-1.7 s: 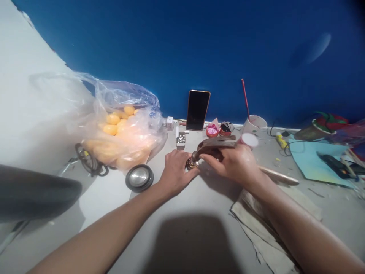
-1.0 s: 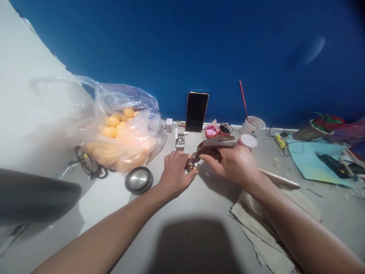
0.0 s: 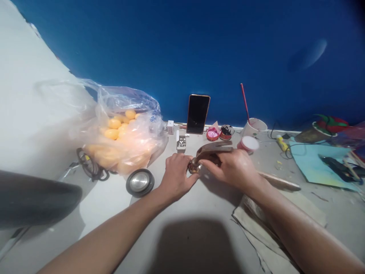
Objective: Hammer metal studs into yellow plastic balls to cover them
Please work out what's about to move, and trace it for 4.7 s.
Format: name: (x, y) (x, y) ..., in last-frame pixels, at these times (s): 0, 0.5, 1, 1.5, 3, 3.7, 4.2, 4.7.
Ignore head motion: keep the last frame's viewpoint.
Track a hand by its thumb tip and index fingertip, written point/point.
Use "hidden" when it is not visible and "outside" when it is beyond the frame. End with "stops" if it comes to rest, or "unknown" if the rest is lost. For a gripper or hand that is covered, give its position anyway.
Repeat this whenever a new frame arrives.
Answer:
left hand: (197, 173)/(194, 166) (194, 172)/(192, 163) (194, 171)/(193, 163) (196, 172)/(193, 166) (197, 173)/(192, 165) (196, 173)/(193, 164) (194, 171)/(192, 163) (189, 166)/(192, 160)

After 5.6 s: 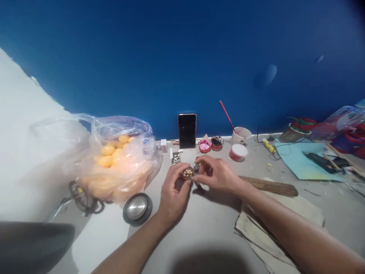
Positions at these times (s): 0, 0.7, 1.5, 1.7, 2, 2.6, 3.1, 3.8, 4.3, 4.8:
left hand: (189, 180)/(190, 168) (194, 180)/(191, 170) (183, 171)/(185, 175) (185, 172)/(185, 175) (190, 175)/(186, 175) (184, 172)/(186, 172) (189, 176)/(187, 168) (181, 170)/(180, 165) (183, 170)/(182, 167) (187, 173)/(183, 168)
right hand: (196, 177)/(196, 171) (194, 180)/(187, 172) (192, 181)/(182, 168) (193, 179)/(183, 168) (194, 175)/(184, 168) (194, 172)/(183, 168) (190, 176)/(186, 175) (205, 169)/(205, 168) (204, 177)/(206, 174) (203, 177)/(205, 174)

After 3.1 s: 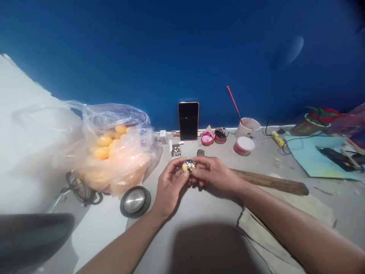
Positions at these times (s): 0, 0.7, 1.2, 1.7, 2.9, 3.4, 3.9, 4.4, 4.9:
claw hammer with wooden handle: (250, 177) (250, 177) (250, 177) (250, 177) (250, 177) (250, 177) (263, 175) (270, 178) (269, 180)
yellow ball with metal studs: (188, 167) (182, 165) (183, 167) (182, 167) (218, 235) (176, 167) (187, 161) stops
left hand: (188, 171)/(186, 162) (180, 164)/(180, 159) (183, 165)/(181, 160) (187, 167)/(182, 161) (226, 247)/(225, 233) (186, 169)/(182, 161) (198, 166)/(189, 156) (191, 167)/(190, 157) (185, 162)/(187, 158)
right hand: (190, 172)/(185, 170) (206, 163)/(206, 162) (205, 171)/(207, 168) (204, 171)/(206, 168) (203, 171)/(206, 165) (203, 171)/(205, 166) (211, 167)/(210, 164) (209, 158)/(207, 157) (208, 159)/(210, 155)

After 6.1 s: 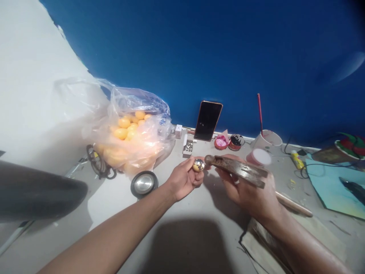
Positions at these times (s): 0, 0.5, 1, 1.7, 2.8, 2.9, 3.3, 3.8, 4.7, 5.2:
claw hammer with wooden handle: (283, 199) (273, 197) (280, 199) (280, 199) (274, 198) (276, 196) (284, 199) (278, 197) (277, 201) (284, 201)
right hand: (220, 169)/(218, 164) (216, 174)/(215, 171) (218, 173)/(217, 168) (219, 176)/(216, 168) (216, 175)/(216, 171) (217, 175)/(216, 170) (219, 177)/(217, 169) (217, 171)/(217, 165) (217, 178)/(215, 173) (221, 175)/(218, 169)

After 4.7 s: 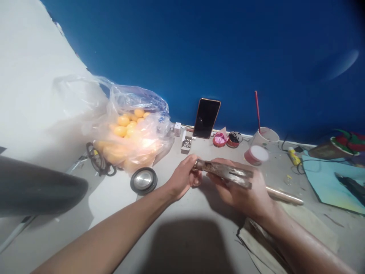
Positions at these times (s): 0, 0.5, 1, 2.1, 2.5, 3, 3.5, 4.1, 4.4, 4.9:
claw hammer with wooden handle: (273, 193) (279, 194) (282, 194) (288, 192) (282, 191) (268, 180) (267, 183) (279, 192) (274, 195) (274, 195)
yellow ball with metal studs: (196, 165) (198, 166) (200, 163) (200, 160) (199, 159) (197, 156) (197, 158) (198, 158) (200, 160) (208, 163)
left hand: (197, 152)/(201, 163) (198, 153)/(201, 164) (200, 156)/(205, 161) (209, 168)/(202, 155) (206, 166)/(201, 153) (200, 164)/(199, 151) (200, 164)/(200, 151) (200, 162)/(200, 151) (203, 166)/(202, 154) (206, 163)/(205, 157)
right hand: (216, 172)/(214, 168) (220, 170)/(216, 164) (220, 167)/(217, 160) (223, 161)/(220, 154) (221, 159)/(217, 154) (220, 160)/(217, 157) (214, 169)/(211, 158) (219, 171)/(215, 159) (213, 169)/(209, 162) (204, 170)/(201, 158)

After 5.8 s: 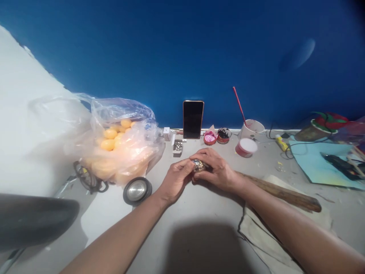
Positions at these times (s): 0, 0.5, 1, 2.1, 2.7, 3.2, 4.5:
claw hammer with wooden handle: (261, 184) (261, 184) (274, 188) (270, 187) stops
yellow ball with metal studs: (197, 166) (197, 165) (191, 162) (198, 165) (196, 169) (198, 172) (201, 172)
left hand: (195, 163)/(200, 170) (193, 161)/(202, 160) (187, 155)/(191, 162) (195, 161)/(194, 169) (194, 159)/(199, 165) (198, 166)/(200, 170) (203, 168)/(200, 171)
right hand: (194, 175)/(189, 161) (195, 174)/(189, 159) (207, 169)/(210, 160) (195, 172)/(196, 165) (191, 177)/(190, 164) (203, 159)/(200, 165) (178, 147)/(178, 143)

